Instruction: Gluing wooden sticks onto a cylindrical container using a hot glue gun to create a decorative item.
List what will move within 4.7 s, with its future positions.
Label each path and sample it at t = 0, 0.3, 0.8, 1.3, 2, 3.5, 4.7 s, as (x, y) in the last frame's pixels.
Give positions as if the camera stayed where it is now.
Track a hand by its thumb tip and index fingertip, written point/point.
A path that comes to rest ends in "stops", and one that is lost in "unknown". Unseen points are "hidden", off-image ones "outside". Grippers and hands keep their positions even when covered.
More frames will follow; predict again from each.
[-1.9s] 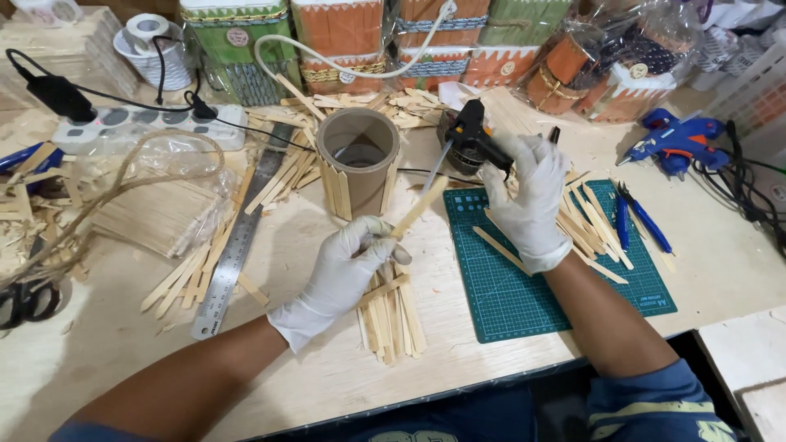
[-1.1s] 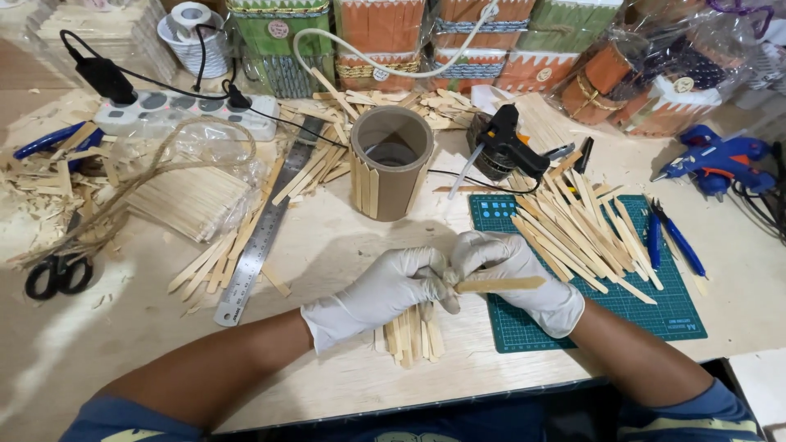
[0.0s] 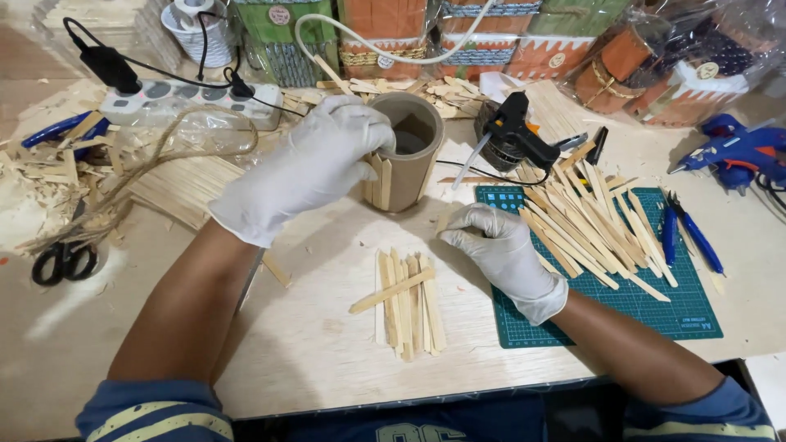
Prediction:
pointed wooden stick: (443, 223) (409, 194) (405, 187) (402, 185) (398, 186) (396, 184) (397, 180)
left hand: (379, 179)/(387, 152) (379, 176)/(391, 149) (381, 179)/(404, 140) (373, 186)/(385, 163) (395, 190)/(394, 162) (392, 182)/(391, 164) (391, 201)/(394, 158)
right hand: (439, 236)/(443, 233) (404, 226)/(409, 221) (401, 218)/(405, 208) (402, 210)/(403, 206) (398, 207)/(401, 209) (394, 206)/(406, 210) (410, 234)/(396, 212)

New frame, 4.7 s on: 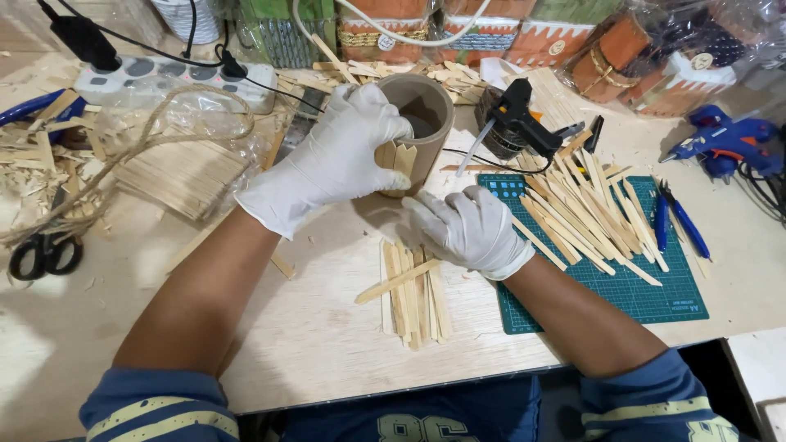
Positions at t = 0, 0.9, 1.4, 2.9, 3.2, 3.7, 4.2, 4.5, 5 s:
pointed wooden stick: (398, 281) (398, 281) (398, 281) (398, 281) (398, 281) (399, 286) (433, 223) (439, 225) (448, 205)
left hand: (402, 188)/(405, 143) (403, 177)/(405, 146) (399, 183)/(402, 145) (401, 176)/(403, 145) (404, 180)/(414, 119) (415, 235)/(414, 189) (409, 212)/(401, 244) (422, 234)/(408, 261) (415, 228)/(409, 249)
right hand: (422, 222)/(410, 200) (487, 163)/(466, 173) (414, 213)/(429, 212) (414, 215)/(420, 204) (414, 226)/(429, 221) (421, 274)/(422, 267) (463, 213)/(469, 217) (471, 217)/(463, 225) (525, 135)/(553, 102)

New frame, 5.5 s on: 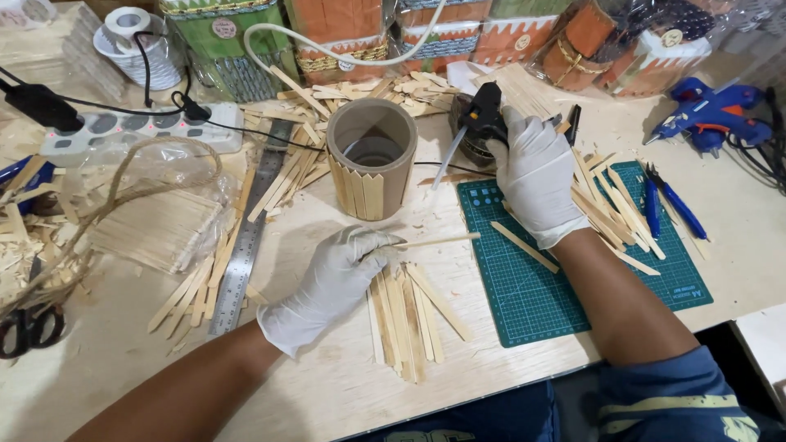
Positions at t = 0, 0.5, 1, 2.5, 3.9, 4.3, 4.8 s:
black hot glue gun: (488, 117) (518, 122) (475, 209) (467, 213) stops
pointed wooden stick: (435, 239) (415, 224) (401, 228) (399, 231) (397, 225) stops
left hand: (396, 247)/(399, 247) (387, 245)/(383, 222) (388, 243)/(383, 221) (388, 245)/(384, 223) (388, 237)/(381, 221) (380, 232)/(377, 223) (374, 226)/(371, 222)
right hand: (491, 140)/(511, 115) (505, 153)/(500, 147) (468, 224)/(468, 210) (459, 230)/(470, 216) (454, 223)/(476, 221) (469, 220)/(476, 213) (466, 229)/(471, 213)

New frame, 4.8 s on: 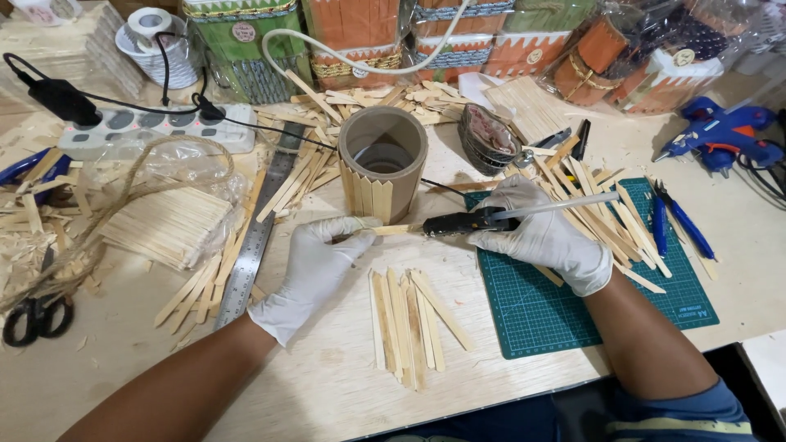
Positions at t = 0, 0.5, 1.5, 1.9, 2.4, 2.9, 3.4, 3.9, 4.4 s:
black hot glue gun: (472, 222) (461, 228) (517, 113) (506, 130) stops
pointed wooden stick: (400, 230) (400, 227) (416, 243) (416, 246) (406, 234) (408, 237) (424, 204) (414, 197) (403, 201)
left hand: (381, 232)/(378, 228) (381, 237)/(378, 235) (392, 255)/(396, 242) (392, 252)/(399, 237) (377, 242)/(383, 227) (408, 264)/(398, 237) (400, 189)/(407, 168) (375, 172)/(376, 160) (378, 174)/(382, 158)
right hand: (472, 239)/(478, 223) (460, 247)/(467, 221) (515, 146)/(533, 108) (506, 151)/(514, 124) (445, 236)/(449, 230) (436, 237)/(442, 234) (433, 232)/(431, 233) (430, 238)/(432, 242) (426, 231)/(428, 240)

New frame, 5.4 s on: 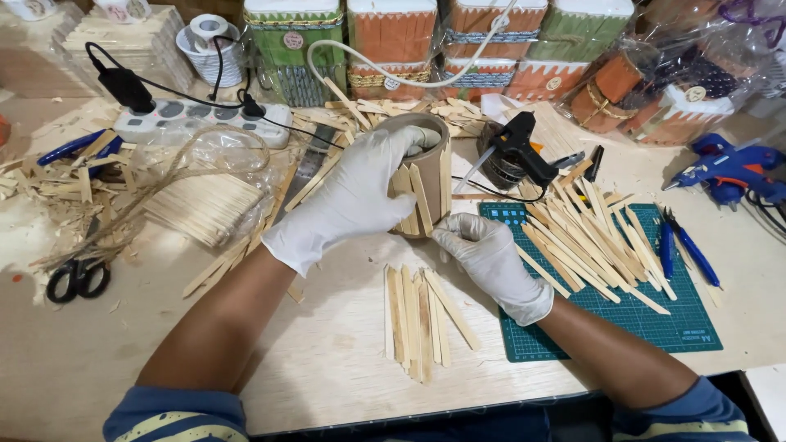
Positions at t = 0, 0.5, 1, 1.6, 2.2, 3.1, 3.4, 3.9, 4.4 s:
pointed wooden stick: (420, 200) (424, 200) (425, 202) (427, 202) (421, 203) (400, 197) (403, 200) stops
left hand: (416, 195)/(435, 142) (431, 190)/(439, 144) (436, 186)/(440, 144) (438, 191)/(445, 151) (428, 195)/(435, 157) (401, 183)/(410, 152) (406, 189)/(416, 159) stops
right hand: (434, 233)/(433, 238) (436, 233)/(434, 234) (439, 231)/(436, 232) (432, 236)/(434, 234) (420, 247)/(419, 235) (426, 231)/(449, 187) (427, 231)/(447, 179) (428, 230)/(445, 186) (421, 240)/(446, 182)

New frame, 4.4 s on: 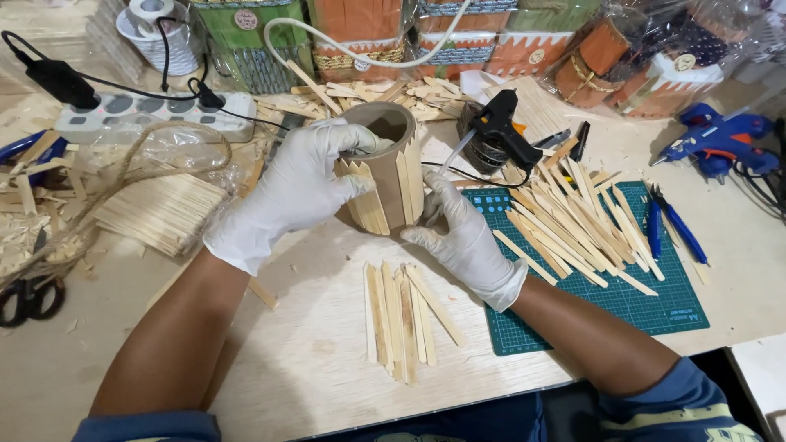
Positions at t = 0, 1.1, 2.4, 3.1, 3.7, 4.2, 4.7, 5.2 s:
cardboard cylinder container: (382, 168) (394, 169) (350, 151) stops
black hot glue gun: (505, 126) (505, 126) (505, 126) (505, 126) (505, 126) (505, 126) (495, 121) (515, 103)
pointed wooden stick: (376, 199) (382, 209) (350, 189) stops
pointed wooden stick: hidden hidden hidden hidden (432, 230) (436, 232) (420, 220) (446, 261)
pointed wooden stick: (434, 304) (434, 304) (434, 304) (432, 258) (434, 265) (423, 278) stops
left hand: (376, 186)/(384, 154) (387, 205)/(398, 177) (422, 248)/(411, 248) (436, 271)/(422, 257) (427, 260)/(420, 261) (412, 249)/(409, 252) (402, 242)/(410, 242) (405, 234)/(412, 225)
right hand: (400, 235)/(424, 172) (401, 228)/(430, 211) (410, 266)/(412, 253) (436, 224)/(439, 213) (441, 227)/(442, 216) (486, 162)/(518, 117) (497, 152)/(520, 118) (528, 135)/(529, 100)

